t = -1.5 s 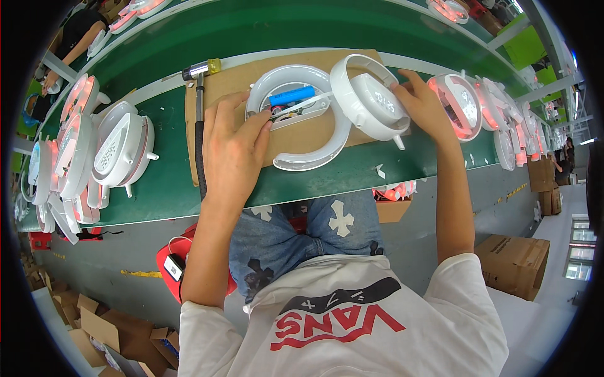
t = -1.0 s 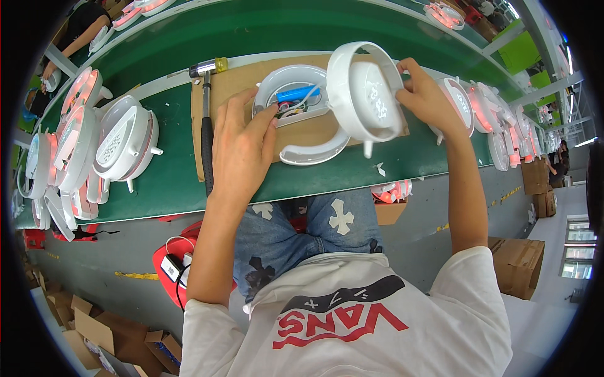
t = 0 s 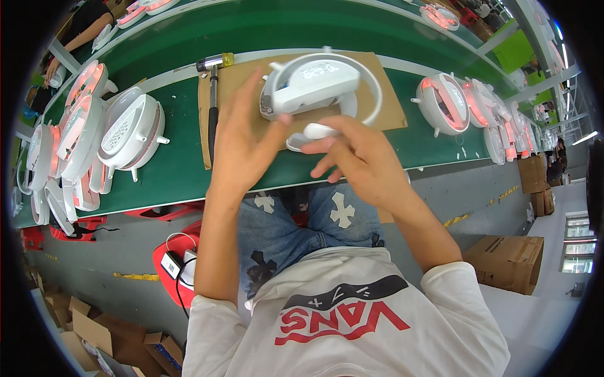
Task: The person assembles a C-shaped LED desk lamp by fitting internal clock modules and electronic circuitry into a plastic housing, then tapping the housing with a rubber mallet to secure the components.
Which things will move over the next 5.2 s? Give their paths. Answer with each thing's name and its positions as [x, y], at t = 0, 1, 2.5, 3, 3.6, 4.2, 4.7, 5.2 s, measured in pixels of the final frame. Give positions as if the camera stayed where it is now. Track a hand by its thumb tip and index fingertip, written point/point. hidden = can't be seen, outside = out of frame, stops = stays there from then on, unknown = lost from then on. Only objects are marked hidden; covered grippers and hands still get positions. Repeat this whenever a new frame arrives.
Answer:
white C-shaped lamp half with clock display: [321, 85] [307, 83] [323, 102] [357, 132] [344, 133] [340, 89] [356, 95] [363, 97]
white C-shaped lamp half with battery: [307, 111] [309, 104] [323, 110] [348, 96] [352, 100] [314, 107] [337, 118] [333, 97]
left hand: [275, 111]/[274, 77] [278, 112]/[274, 78] [302, 92]/[279, 65] [336, 87]/[303, 75] [341, 61]/[314, 73] [322, 58]/[332, 55] [317, 52]/[353, 61] [324, 73]/[345, 72]
right hand: [336, 135]/[318, 120] [326, 125]/[321, 104] [353, 86]/[334, 82] [354, 175]/[374, 93] [363, 137]/[370, 100] [387, 92]/[346, 89] [369, 112]/[373, 107] [376, 111]/[366, 89]

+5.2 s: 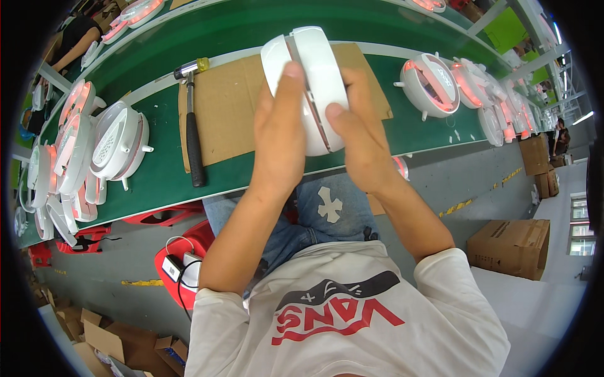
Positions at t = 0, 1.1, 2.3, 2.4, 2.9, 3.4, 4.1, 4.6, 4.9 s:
white C-shaped lamp half with clock display: [325, 85] [343, 110] [298, 76] [295, 75] [301, 82] [299, 86] [312, 97] [305, 108] [327, 135]
white C-shaped lamp half with battery: [293, 90] [308, 106] [272, 90] [269, 89] [274, 94] [270, 96] [279, 100] [268, 101] [309, 126]
left hand: [279, 67]/[308, 62] [309, 120]/[310, 73] [258, 93]/[280, 69] [257, 95]/[275, 66] [257, 98]/[278, 73] [251, 103]/[280, 80] [271, 95]/[290, 75] [316, 117]/[295, 73] [292, 85]/[312, 84]
right hand: [336, 98]/[328, 77] [348, 70]/[322, 41] [316, 61]/[311, 38] [306, 66]/[300, 46] [313, 83]/[303, 46] [314, 86]/[305, 47] [331, 115]/[327, 61] [343, 105]/[327, 61] [324, 83]/[298, 55]

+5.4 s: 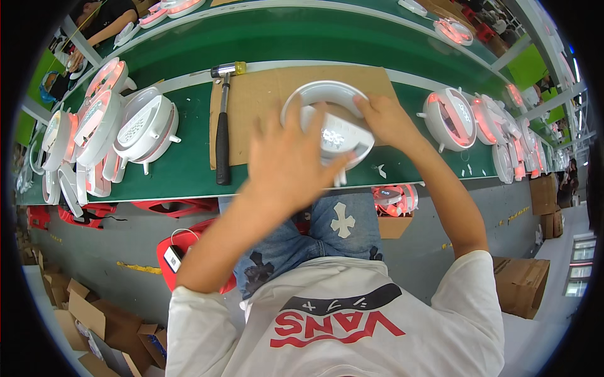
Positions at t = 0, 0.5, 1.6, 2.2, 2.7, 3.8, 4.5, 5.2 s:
white C-shaped lamp half with clock display: [332, 127] [331, 116] [310, 111] [312, 112] [306, 101] [306, 99] [312, 102] [313, 103]
white C-shaped lamp half with battery: [328, 121] [330, 122] [311, 124] [313, 125] [307, 116] [305, 114] [312, 116] [312, 117]
rubber mallet with black handle: [223, 115] [223, 121] [372, 180] [379, 191] [390, 182] [380, 178] [399, 165] [401, 158]
left hand: [346, 154]/[325, 107] [304, 174]/[326, 150] [313, 172]/[309, 152] [313, 170]/[311, 148] [302, 157]/[311, 131] [321, 152]/[311, 140] [325, 155]/[311, 146] [318, 158]/[317, 138]
right hand: [359, 93]/[362, 100] [200, 150]/[211, 141] [406, 237]/[401, 195] [408, 254]/[407, 210] [417, 241]/[414, 198] [406, 242]/[401, 196] [418, 237]/[415, 190] [423, 219]/[421, 179]

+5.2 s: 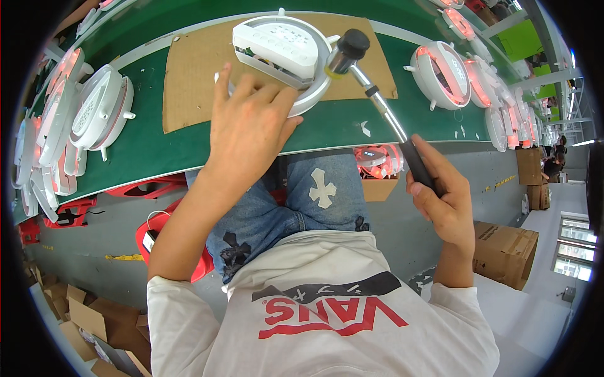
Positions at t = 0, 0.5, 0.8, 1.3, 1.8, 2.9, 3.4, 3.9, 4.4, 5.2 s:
white C-shaped lamp half with clock display: [281, 55] [283, 55] [289, 56] [284, 54] [285, 65] [281, 72] stops
white C-shaped lamp half with battery: [281, 71] [282, 69] [288, 68] [283, 63] [284, 78] [281, 86] stops
rubber mallet with black handle: [389, 115] [382, 92] [385, 98] [377, 102] [381, 98] [378, 134] [369, 136] [369, 134] [372, 131] [386, 137]
left hand: [290, 117]/[288, 94] [288, 78]/[274, 37] [279, 99]/[298, 51] [289, 97]/[303, 45] [253, 121]/[288, 58] [273, 118]/[294, 52] [268, 120]/[286, 71] [265, 120]/[290, 73] [262, 119]/[290, 81] [272, 115]/[288, 86]
right hand: [416, 187]/[413, 140] [400, 151]/[400, 114] [406, 162]/[404, 121] [418, 165]/[412, 115] [414, 164]/[407, 118] [411, 208]/[406, 156] [406, 215]/[402, 161] [401, 206]/[395, 157] [401, 205]/[399, 154] [391, 222]/[392, 180]

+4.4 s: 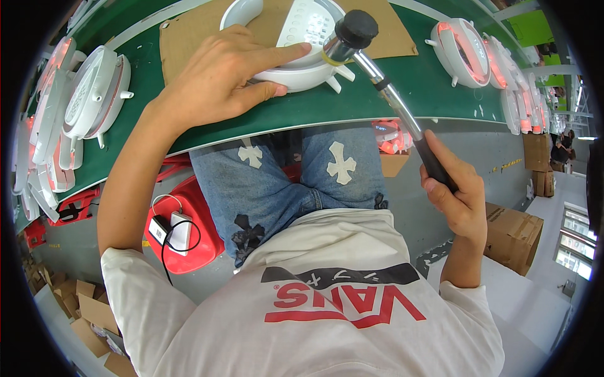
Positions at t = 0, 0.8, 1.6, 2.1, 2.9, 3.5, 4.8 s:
white C-shaped lamp half with clock display: [294, 40] [296, 39] [291, 38] [287, 34] [261, 4] outside outside
white C-shaped lamp half with battery: [294, 53] [296, 52] [289, 50] [285, 46] [260, 18] [264, 17] outside
rubber mallet with black handle: [396, 104] [412, 111] [375, 121] [381, 105] [388, 44] [399, 41] [399, 41]
left hand: [277, 89]/[310, 47] [288, 84]/[307, 53] [254, 81]/[262, 49] [267, 89]/[270, 60] [233, 50]/[229, 20] [231, 69]/[219, 34] outside
right hand: [428, 184]/[427, 130] [418, 202]/[425, 157] [411, 203]/[407, 152] [408, 216]/[404, 160] [411, 96]/[407, 62] [305, 40]/outside [339, 57]/[359, 21]

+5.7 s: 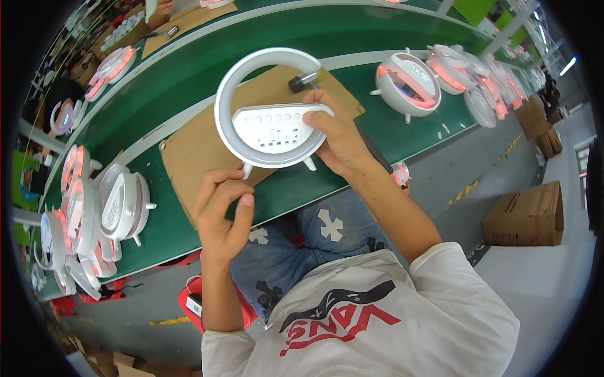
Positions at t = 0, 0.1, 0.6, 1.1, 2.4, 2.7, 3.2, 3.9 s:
white C-shaped lamp half with clock display: [274, 115] [293, 107] [332, 101] [334, 97] [228, 42] [221, 46] [224, 55] [119, 130]
white C-shaped lamp half with battery: [274, 119] [293, 111] [332, 103] [333, 99] [230, 48] [223, 52] [225, 60] [123, 138]
white C-shaped clock lamp: [124, 204] [124, 204] [124, 204] [124, 204] [124, 204] [126, 206] [131, 203] [139, 218]
left hand: [248, 189]/[247, 187] [258, 181]/[253, 170] [290, 216]/[281, 178] [279, 201]/[270, 168] [119, 254]/[117, 246] [120, 236]/[109, 229] [126, 226]/[115, 220] [144, 248]/[122, 247]
right hand: [307, 116]/[306, 101] [330, 112]/[328, 98] [363, 110]/[364, 93] [363, 107]/[362, 92] [239, 23]/[242, 23] [229, 29]/[236, 29] [233, 35]/[237, 37] [145, 199]/[152, 168]

